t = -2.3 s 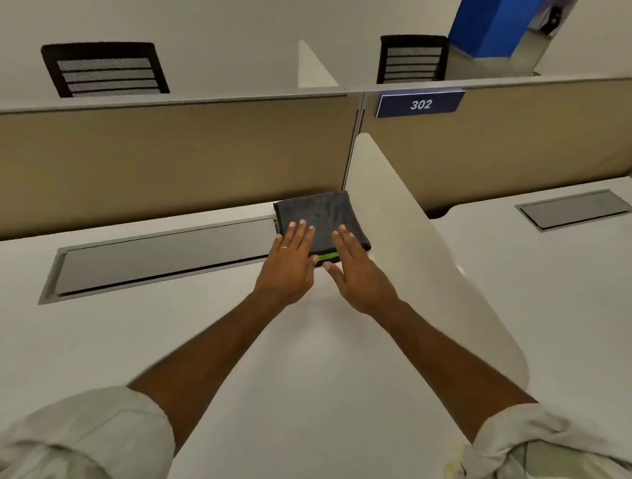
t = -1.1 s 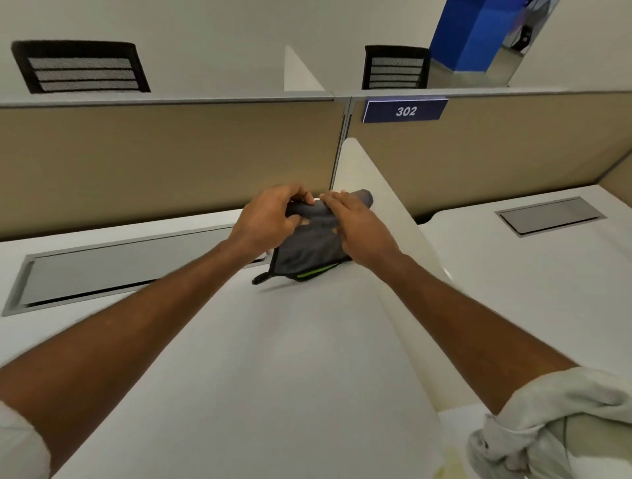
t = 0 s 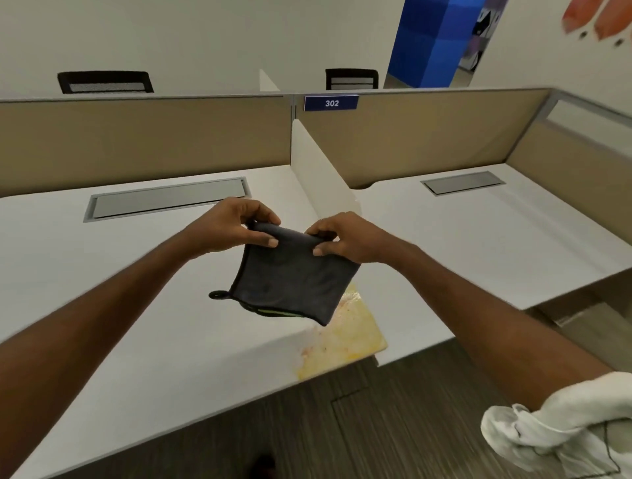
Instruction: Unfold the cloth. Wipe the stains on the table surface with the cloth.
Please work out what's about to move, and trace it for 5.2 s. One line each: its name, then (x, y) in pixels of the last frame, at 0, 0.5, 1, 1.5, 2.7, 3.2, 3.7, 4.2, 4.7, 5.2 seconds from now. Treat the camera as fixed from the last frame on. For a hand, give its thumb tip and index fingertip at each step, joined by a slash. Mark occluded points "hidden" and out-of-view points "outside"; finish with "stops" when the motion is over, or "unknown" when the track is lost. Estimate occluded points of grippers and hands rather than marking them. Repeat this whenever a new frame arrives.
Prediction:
grey and green cloth: (291, 276) (299, 296) (302, 283) (322, 345) (330, 292) (317, 336) (318, 335) (345, 299) (343, 310) (368, 338)
left hand: (275, 242)/(277, 226) (245, 313)/(239, 297) (232, 331)/(228, 311) (229, 331)/(225, 311) stops
right hand: (316, 249)/(307, 242) (296, 301)/(307, 277) (298, 292)/(298, 277) (339, 368)/(326, 346) (325, 297)/(331, 285) (300, 346)/(308, 339) (299, 334)/(301, 325) (329, 292)/(330, 292) (328, 294)/(329, 293) (348, 329)/(350, 323)

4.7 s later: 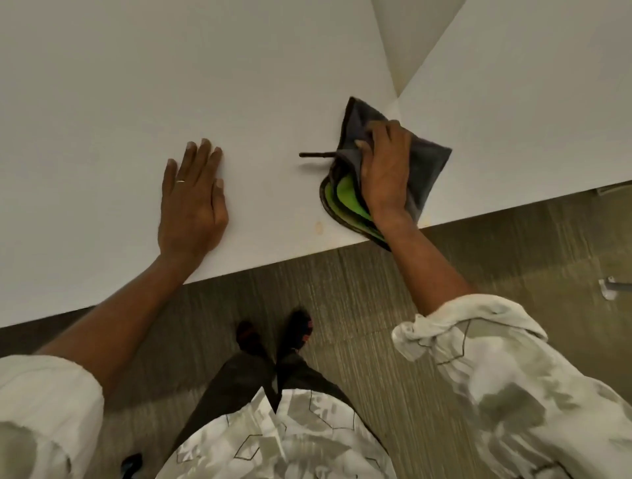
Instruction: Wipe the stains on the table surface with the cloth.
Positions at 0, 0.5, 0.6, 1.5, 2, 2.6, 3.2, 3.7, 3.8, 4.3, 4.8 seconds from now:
grey and green cloth: (383, 172) (410, 218) (403, 191) (314, 195) (325, 190) (354, 104) (390, 205) (339, 263) (394, 253) (347, 264) (420, 244)
left hand: (212, 181)/(210, 149) (212, 181)/(210, 149) (212, 181)/(210, 148) (210, 180)/(210, 148) (210, 183)/(209, 149) (209, 181)/(209, 147) (210, 181)/(209, 149) (213, 200)/(210, 167) (215, 203)/(212, 170) (224, 205)/(229, 177) (196, 186)/(193, 155)
right hand: (364, 143)/(366, 140) (384, 199)/(387, 190) (384, 159)/(389, 153) (288, 189)/(291, 177) (296, 166)/(300, 158) (356, 59)/(359, 50) (381, 171)/(384, 162) (330, 261)/(324, 249) (380, 248)/(380, 237) (325, 261)/(323, 261) (414, 236)/(412, 240)

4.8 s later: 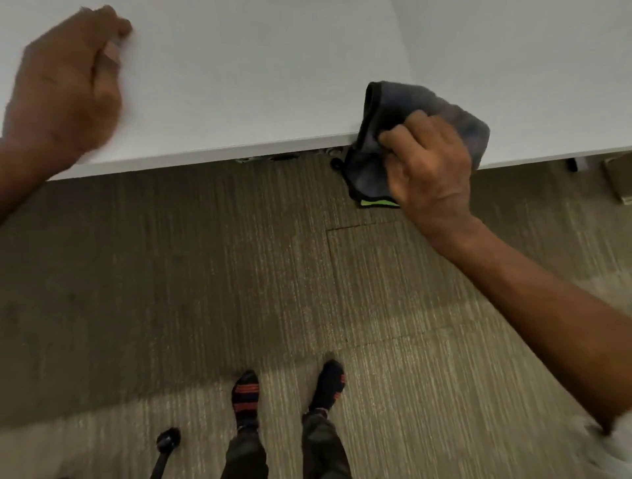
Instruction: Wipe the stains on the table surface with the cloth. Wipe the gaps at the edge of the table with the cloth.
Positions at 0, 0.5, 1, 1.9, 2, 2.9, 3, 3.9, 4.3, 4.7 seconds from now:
grey and green cloth: (410, 141) (359, 158) (390, 157) (410, 82) (444, 132) (420, 25) (430, 36) (382, 0) (390, 1) (383, 9)
left hand: (110, 68)/(108, 23) (106, 41)/(129, 20) unknown
right hand: (401, 126)/(398, 138) (382, 152)/(378, 148) (430, 107)/(429, 99) (422, 45)/(419, 25) (439, 96)/(438, 70) (409, 3)/outside (407, 12)/outside outside outside outside

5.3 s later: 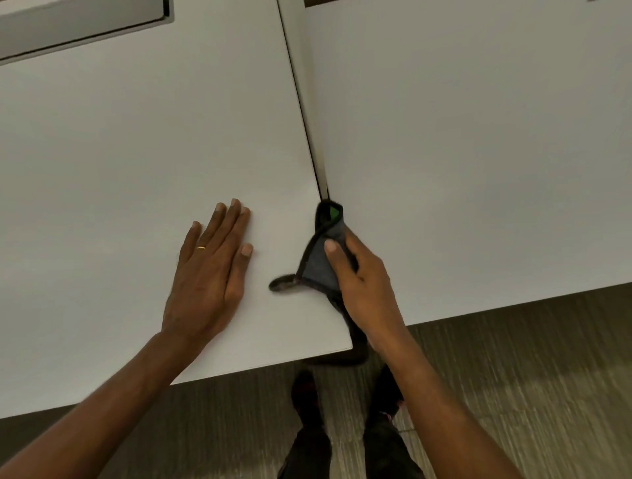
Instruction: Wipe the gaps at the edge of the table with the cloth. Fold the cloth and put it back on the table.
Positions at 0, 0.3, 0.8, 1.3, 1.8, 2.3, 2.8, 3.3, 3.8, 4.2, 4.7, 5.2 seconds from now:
grey and green cloth: (326, 265) (316, 236) (311, 226) (306, 199) (336, 324) (326, 312) (336, 239) (320, 315) (203, 336) (181, 351) (228, 326) (69, 274)
left hand: (242, 246)/(239, 208) (252, 249)/(243, 206) (323, 99)/(292, 47) (312, 90)/(298, 41) (262, 195)/(260, 151) (176, 291)/(168, 252) (169, 290)/(164, 251) (71, 331)/(85, 286) (71, 328)/(87, 286) (89, 326)/(110, 297) (139, 329)/(131, 296) outside
right hand: (326, 235)/(327, 213) (318, 221)/(326, 189) (317, 203)/(320, 170) (314, 178)/(310, 166) (341, 302)/(331, 284) (337, 293)/(346, 254) (289, 236)/(289, 205) (272, 321)/(276, 284) (125, 354)/(133, 312) (178, 290)/(190, 228) (223, 257)/(215, 206) (158, 195)/(125, 160)

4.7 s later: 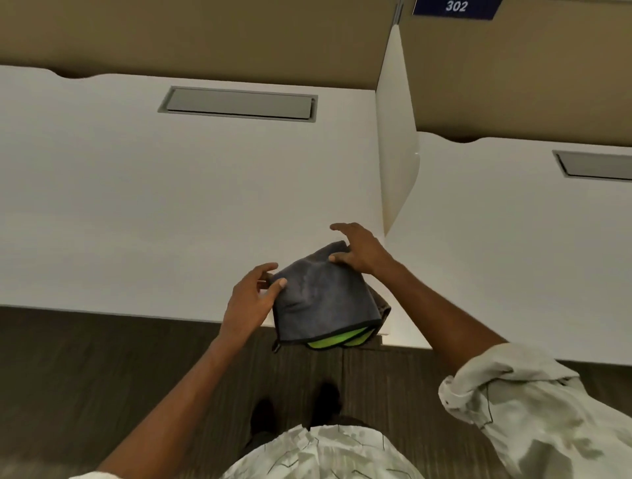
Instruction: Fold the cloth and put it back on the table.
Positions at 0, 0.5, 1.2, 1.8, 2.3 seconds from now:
grey and green cloth: (324, 298) (315, 239) (315, 191) (325, 89) (336, 101)
left hand: (286, 282)/(278, 265) (261, 240)/(278, 207) (277, 183)/(276, 171) (303, 74)/(300, 62) (329, 109)/(333, 106)
right hand: (331, 260)/(331, 231) (363, 220)/(360, 206) (361, 155)/(358, 122) (367, 60)/(369, 49) (336, 101)/(350, 105)

